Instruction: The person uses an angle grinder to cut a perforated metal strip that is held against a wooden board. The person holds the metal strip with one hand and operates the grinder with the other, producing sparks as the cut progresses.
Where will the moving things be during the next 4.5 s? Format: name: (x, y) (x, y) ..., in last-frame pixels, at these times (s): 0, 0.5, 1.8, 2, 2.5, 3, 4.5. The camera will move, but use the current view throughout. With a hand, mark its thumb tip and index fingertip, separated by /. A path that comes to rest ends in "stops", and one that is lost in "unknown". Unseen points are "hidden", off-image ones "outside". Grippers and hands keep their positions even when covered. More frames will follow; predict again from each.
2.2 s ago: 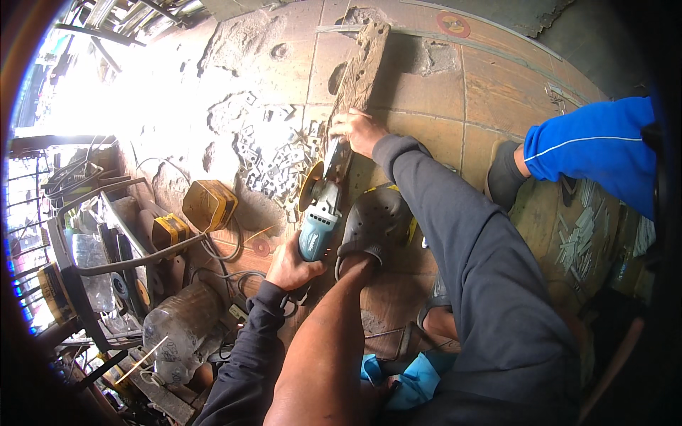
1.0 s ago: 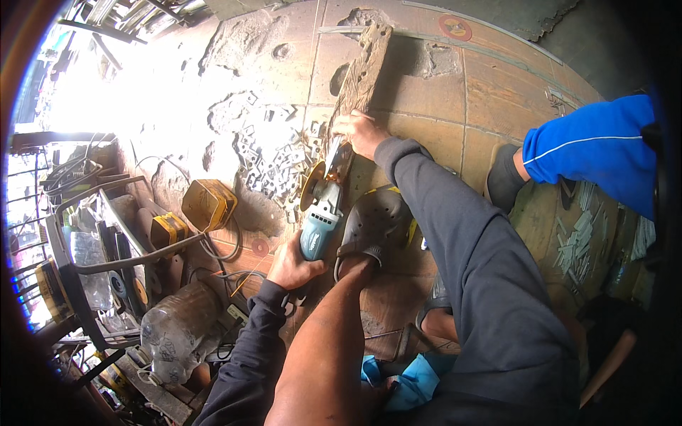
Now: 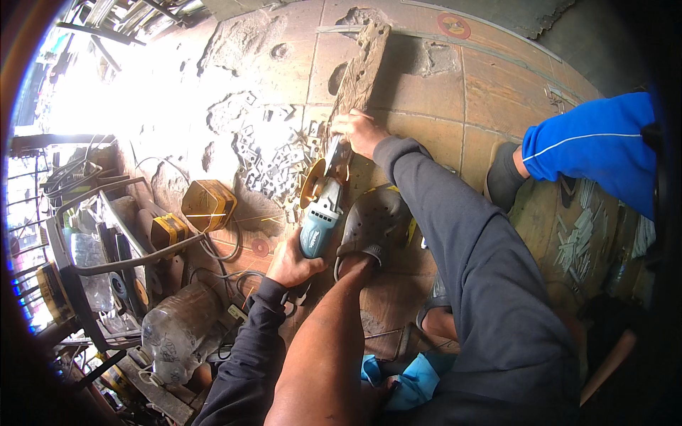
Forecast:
teal angle grinder: (320, 215) (319, 214) (321, 209) (321, 208) (323, 207) (323, 206) (286, 216)
perforated metal strip: (330, 164) (331, 163) (331, 161) (332, 160) (332, 160) (333, 160) (323, 179)
left hand: (322, 261)/(310, 230) (323, 261)/(310, 230) (324, 258)/(311, 227) (325, 256)/(312, 226) (326, 254)/(312, 222) (326, 252)/(311, 220) (307, 262)/(294, 236)

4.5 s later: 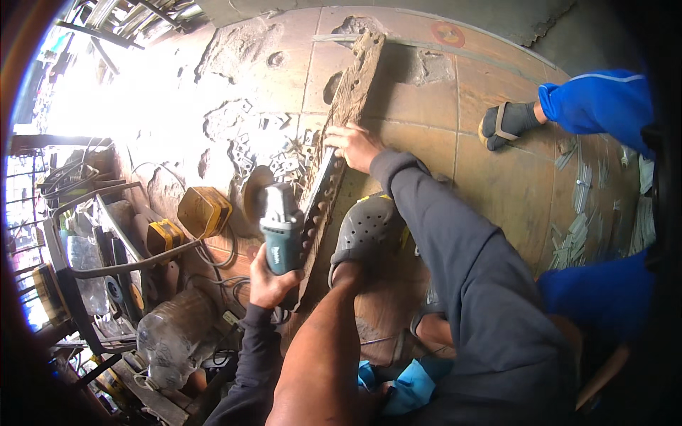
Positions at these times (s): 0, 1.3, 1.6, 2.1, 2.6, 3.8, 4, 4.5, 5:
teal angle grinder: (280, 225) (248, 254) (254, 255) (288, 273) (310, 269) (308, 265) (301, 268) (306, 269) (307, 268)
perforated metal strip: (318, 187) (331, 210) (326, 207) (328, 197) stops
left hand: (301, 270)/(289, 244) (272, 289)/(262, 271) (278, 290)/(268, 272) (299, 315)/(285, 288) (310, 314)/(295, 284) (311, 312)/(294, 282) (304, 314)/(288, 285) stops
right hand: (337, 151)/(325, 143) (369, 129)/(376, 128) (358, 125)/(367, 122) (345, 124)/(364, 110) (346, 125)/(359, 111) (346, 126)/(359, 118) (345, 128)/(358, 119) (341, 126)/(357, 121) (339, 125)/(356, 122)

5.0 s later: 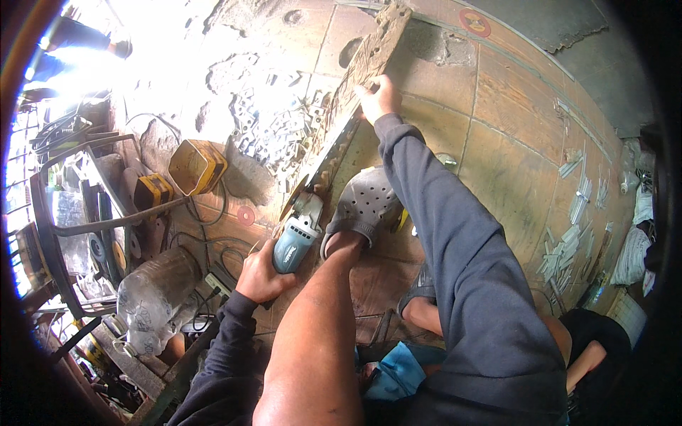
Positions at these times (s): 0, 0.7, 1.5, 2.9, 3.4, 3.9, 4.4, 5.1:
left hand: (294, 277)/(279, 242) (298, 273)/(281, 236) (294, 271)/(285, 238) (296, 266)/(283, 230) stops

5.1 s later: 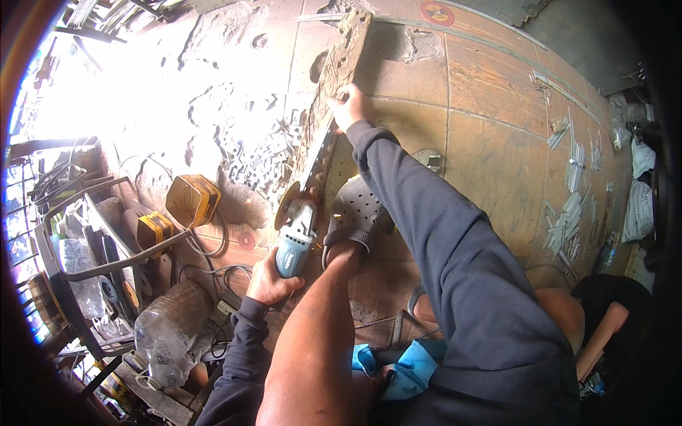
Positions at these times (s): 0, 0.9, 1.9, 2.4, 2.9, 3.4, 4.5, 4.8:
left hand: (300, 279)/(283, 249) (300, 280)/(286, 250) (302, 275)/(288, 244) (301, 275)/(287, 245) (301, 277)/(288, 248) (301, 276)/(290, 248) (303, 273)/(289, 243) (305, 270)/(292, 237)

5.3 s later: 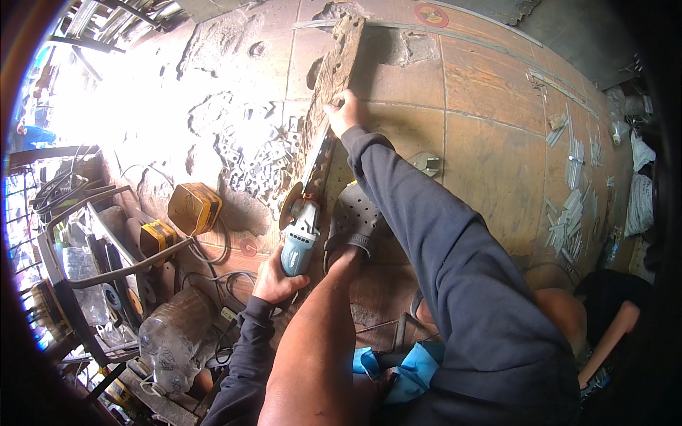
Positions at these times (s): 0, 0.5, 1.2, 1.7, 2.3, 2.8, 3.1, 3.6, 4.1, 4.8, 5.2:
teal angle grinder: (299, 233) (302, 224) (302, 226) (301, 221) (301, 225) (301, 223) (301, 225) (300, 223) stops

